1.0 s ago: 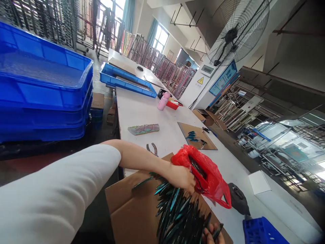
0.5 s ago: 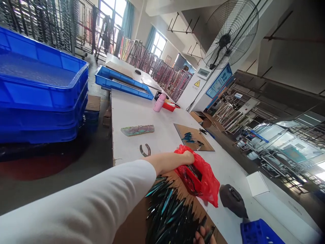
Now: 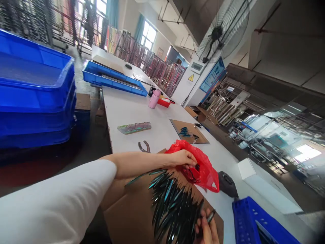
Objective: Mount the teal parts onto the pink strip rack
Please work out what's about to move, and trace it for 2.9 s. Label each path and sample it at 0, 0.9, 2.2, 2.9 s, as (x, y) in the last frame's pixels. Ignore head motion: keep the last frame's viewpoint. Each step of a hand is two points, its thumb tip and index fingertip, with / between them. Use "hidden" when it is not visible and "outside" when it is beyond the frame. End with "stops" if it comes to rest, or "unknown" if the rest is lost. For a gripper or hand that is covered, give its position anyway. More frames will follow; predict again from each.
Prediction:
slender teal part: (210, 217) (207, 218) (194, 214) (191, 211)
left hand: (197, 166)/(196, 167) (195, 207)/(196, 204) (196, 190)/(193, 190) (194, 196)/(192, 195)
right hand: (204, 216)/(206, 211) (201, 214)/(200, 214) (189, 209)/(193, 205) (186, 208)/(190, 206)

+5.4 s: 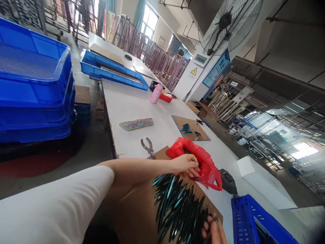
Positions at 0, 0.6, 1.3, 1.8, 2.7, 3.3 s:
slender teal part: (214, 221) (203, 217) (198, 220) (197, 220) (195, 219) (193, 216)
left hand: (202, 164)/(198, 165) (201, 196)/(199, 194) (204, 202)/(200, 200) (201, 206)/(199, 203) (200, 205)/(198, 204) (198, 203)/(198, 200)
right hand: (208, 218)/(208, 212) (197, 209)/(197, 209) (192, 213)/(192, 208) (191, 212)/(193, 209) (190, 212)/(192, 209) (189, 210)/(193, 206)

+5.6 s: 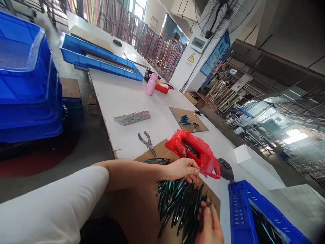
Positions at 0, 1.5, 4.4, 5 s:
slender teal part: (209, 205) (194, 195) hidden (193, 188)
left hand: (202, 173)/(198, 172) (201, 182)/(198, 182) (199, 171)/(197, 169) (199, 175)/(196, 174)
right hand: (207, 209)/(207, 202) (192, 197)/(195, 191) unknown

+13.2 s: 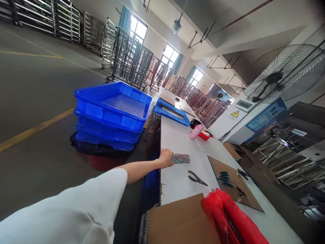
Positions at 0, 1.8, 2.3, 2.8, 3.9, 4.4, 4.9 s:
pink strip rack: (179, 159) hidden outside outside outside stops

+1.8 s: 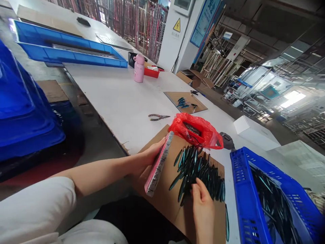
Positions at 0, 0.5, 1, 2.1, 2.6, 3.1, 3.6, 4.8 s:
slender teal part: hidden hidden (206, 165) (199, 155) (198, 154) (199, 154) (202, 153) (199, 148)
right hand: (194, 184)/(194, 180) (189, 178)/(197, 173) (208, 167)/(211, 164) (196, 152)/(198, 149) (197, 152)/(199, 148) (197, 153)/(200, 148) (196, 151)/(202, 147) (233, 230)/(233, 224)

